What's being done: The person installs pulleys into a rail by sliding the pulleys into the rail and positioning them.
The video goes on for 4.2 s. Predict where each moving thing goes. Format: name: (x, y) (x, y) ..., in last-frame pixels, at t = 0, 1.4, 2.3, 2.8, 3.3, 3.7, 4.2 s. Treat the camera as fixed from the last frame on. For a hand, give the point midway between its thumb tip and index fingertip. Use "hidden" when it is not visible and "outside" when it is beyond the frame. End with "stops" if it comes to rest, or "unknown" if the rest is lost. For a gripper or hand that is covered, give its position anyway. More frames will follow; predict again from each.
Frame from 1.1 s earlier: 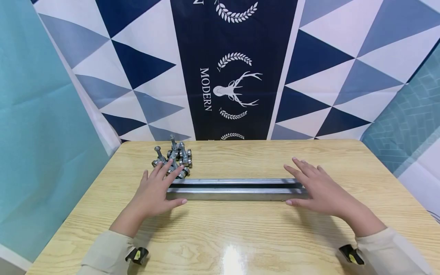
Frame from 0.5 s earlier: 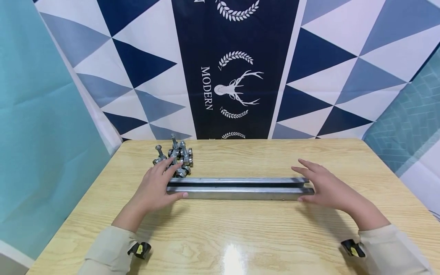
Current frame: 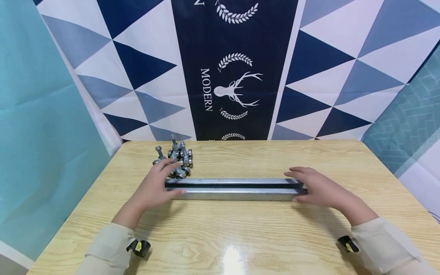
metal four-wheel pulley with bolt: (179, 172) (179, 172) (177, 171) (178, 173) (173, 171) (164, 170) (145, 176)
left hand: (190, 177) (180, 159) (185, 160) (184, 163) (180, 158) (169, 156) (149, 161)

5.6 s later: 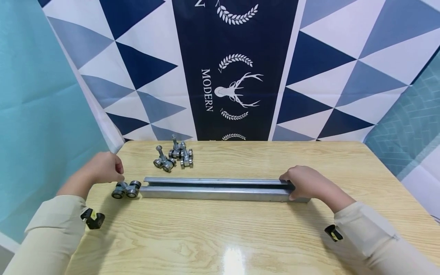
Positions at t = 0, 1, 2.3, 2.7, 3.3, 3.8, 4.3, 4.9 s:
metal four-wheel pulley with bolt: (126, 189) (134, 187) (147, 184) (147, 184) (158, 184) (168, 184) (182, 184) (197, 184)
left hand: (128, 177) (140, 175) (152, 176) (152, 177) (164, 178) (174, 177) (190, 177) (204, 177)

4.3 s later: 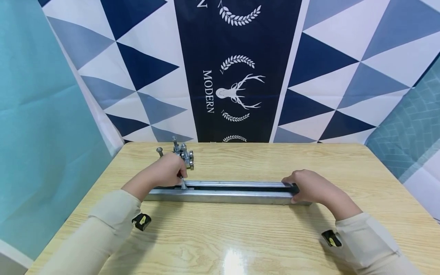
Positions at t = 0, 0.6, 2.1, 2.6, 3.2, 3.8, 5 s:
metal four-wheel pulley with bolt: (184, 186) (199, 187) (223, 187) (232, 188) (244, 189) (254, 189) (267, 190)
left hand: (191, 179) (206, 179) (227, 174) (237, 176) (252, 174) (264, 176) (279, 176)
right hand: (295, 192) (295, 193) (295, 193) (295, 193) (297, 192) (306, 190) (310, 191)

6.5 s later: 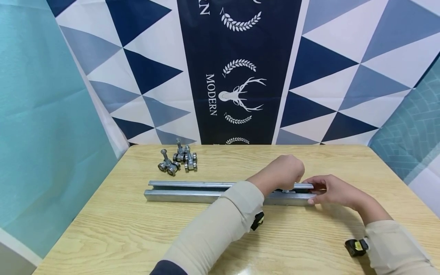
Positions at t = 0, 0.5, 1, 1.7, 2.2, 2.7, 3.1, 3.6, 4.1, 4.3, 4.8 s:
left hand: (298, 180) (296, 178) (300, 182) (280, 184) (254, 184) (222, 177) (201, 171) (178, 157) (173, 152) stops
right hand: (312, 193) (313, 192) (312, 192) (307, 191) (305, 192) stops

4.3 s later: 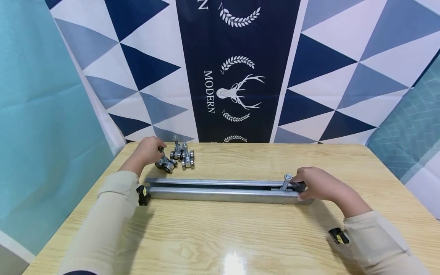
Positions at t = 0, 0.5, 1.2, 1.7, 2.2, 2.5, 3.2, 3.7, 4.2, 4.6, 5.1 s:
metal four-wheel pulley with bolt: (165, 163) (165, 165) (152, 169) (138, 171) (128, 179) (125, 185) (131, 188) (138, 186) (145, 186) (151, 185) (153, 185)
left hand: (172, 150) (169, 151) (156, 156) (141, 158) (132, 165) (130, 170) (136, 174) (142, 174) (148, 175) (152, 175) (154, 176)

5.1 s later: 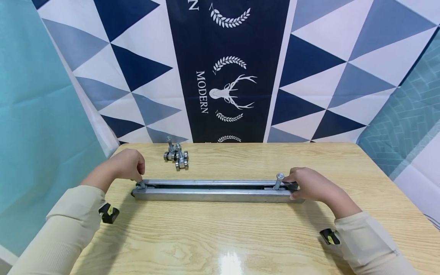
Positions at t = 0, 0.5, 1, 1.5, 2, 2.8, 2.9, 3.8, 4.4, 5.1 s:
metal four-wheel pulley with bolt: (142, 186) (143, 185) (149, 186) (153, 186) (158, 186) (167, 186) (168, 186) (178, 186) (184, 186) (189, 186)
left hand: (147, 177) (148, 178) (153, 179) (159, 179) (164, 179) (173, 179) (175, 179) (186, 181) (192, 181) (198, 181)

